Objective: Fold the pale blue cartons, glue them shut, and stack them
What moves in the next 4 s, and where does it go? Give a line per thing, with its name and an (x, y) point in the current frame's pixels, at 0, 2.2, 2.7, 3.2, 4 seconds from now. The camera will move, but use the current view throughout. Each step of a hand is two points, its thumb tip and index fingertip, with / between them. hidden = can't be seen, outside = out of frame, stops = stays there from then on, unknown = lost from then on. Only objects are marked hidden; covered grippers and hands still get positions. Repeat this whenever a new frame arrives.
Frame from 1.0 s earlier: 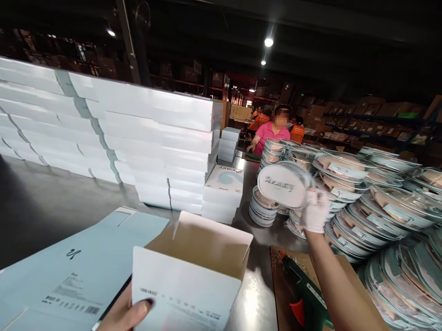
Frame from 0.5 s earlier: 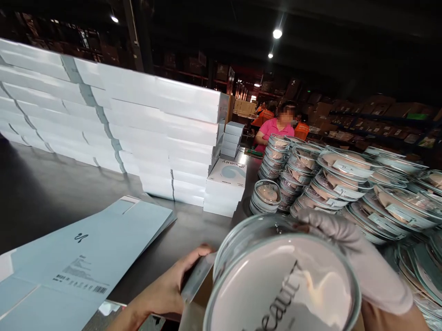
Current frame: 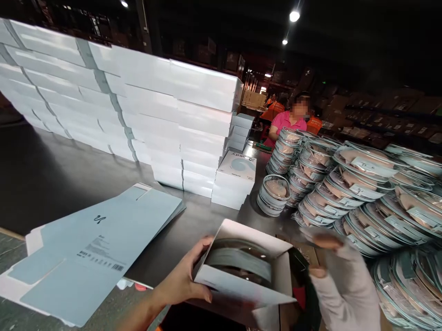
pale blue carton: (245, 276) (249, 263) (242, 262) (242, 264) (266, 257)
green hot glue gun: (302, 283) (306, 273) (317, 285) (326, 297) (326, 297)
left hand: (213, 301)/(221, 238) (241, 276)/(245, 248) (223, 285)/(236, 255) (222, 282)/(226, 251) (206, 245)/(205, 221)
right hand: (304, 265)/(310, 245) (294, 289)/(289, 279) (322, 284)/(309, 289) (267, 287)/(283, 242) (285, 245)/(291, 231)

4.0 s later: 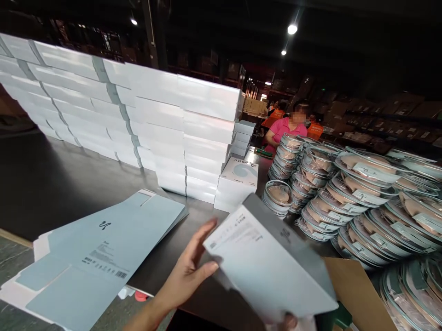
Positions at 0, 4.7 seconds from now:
pale blue carton: (100, 250) (240, 325)
green hot glue gun: (335, 320) (333, 300)
left hand: (209, 252)/(209, 227) outside/(218, 302)
right hand: (289, 253)/(295, 237) outside/(323, 300)

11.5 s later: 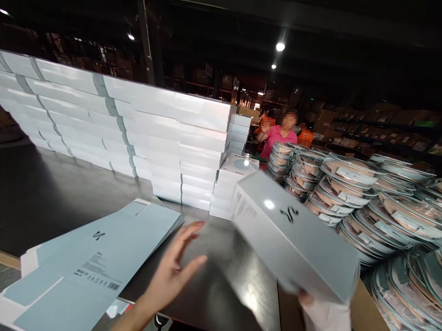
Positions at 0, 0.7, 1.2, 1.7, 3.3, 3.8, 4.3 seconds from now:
pale blue carton: (97, 259) (85, 255) (197, 295) (236, 268) (236, 317) (236, 314) (229, 319)
green hot glue gun: hidden (329, 304) (329, 304) (329, 304) hidden hidden outside
left hand: (199, 250)/(200, 227) (108, 214)/(88, 222) unknown
right hand: (280, 250)/(286, 235) (243, 244)/(244, 220) outside/(229, 308) unknown

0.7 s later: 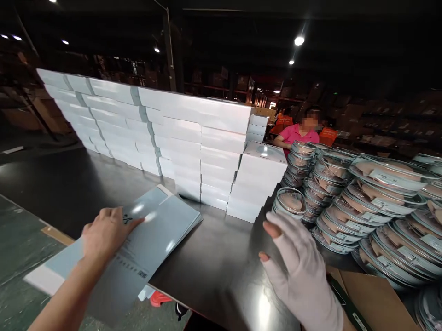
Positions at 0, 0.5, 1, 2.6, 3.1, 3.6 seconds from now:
pale blue carton: (124, 244) (220, 294) (258, 272) (256, 323) (256, 319) (249, 324)
green hot glue gun: (349, 308) (349, 308) (349, 308) hidden hidden outside
right hand: (266, 249)/(267, 224) outside/(250, 313) unknown

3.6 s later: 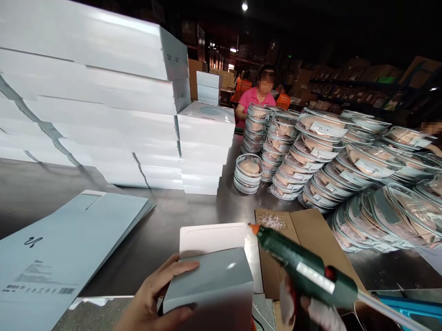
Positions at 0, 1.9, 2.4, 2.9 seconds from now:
pale blue carton: (211, 280) hidden hidden (220, 273)
green hot glue gun: (304, 269) (300, 259) stops
clear oval beauty pouch: hidden (432, 224) (423, 242) (229, 250)
right hand: (296, 271)/(285, 280) (400, 245)/(410, 218) outside (278, 234)/(278, 219)

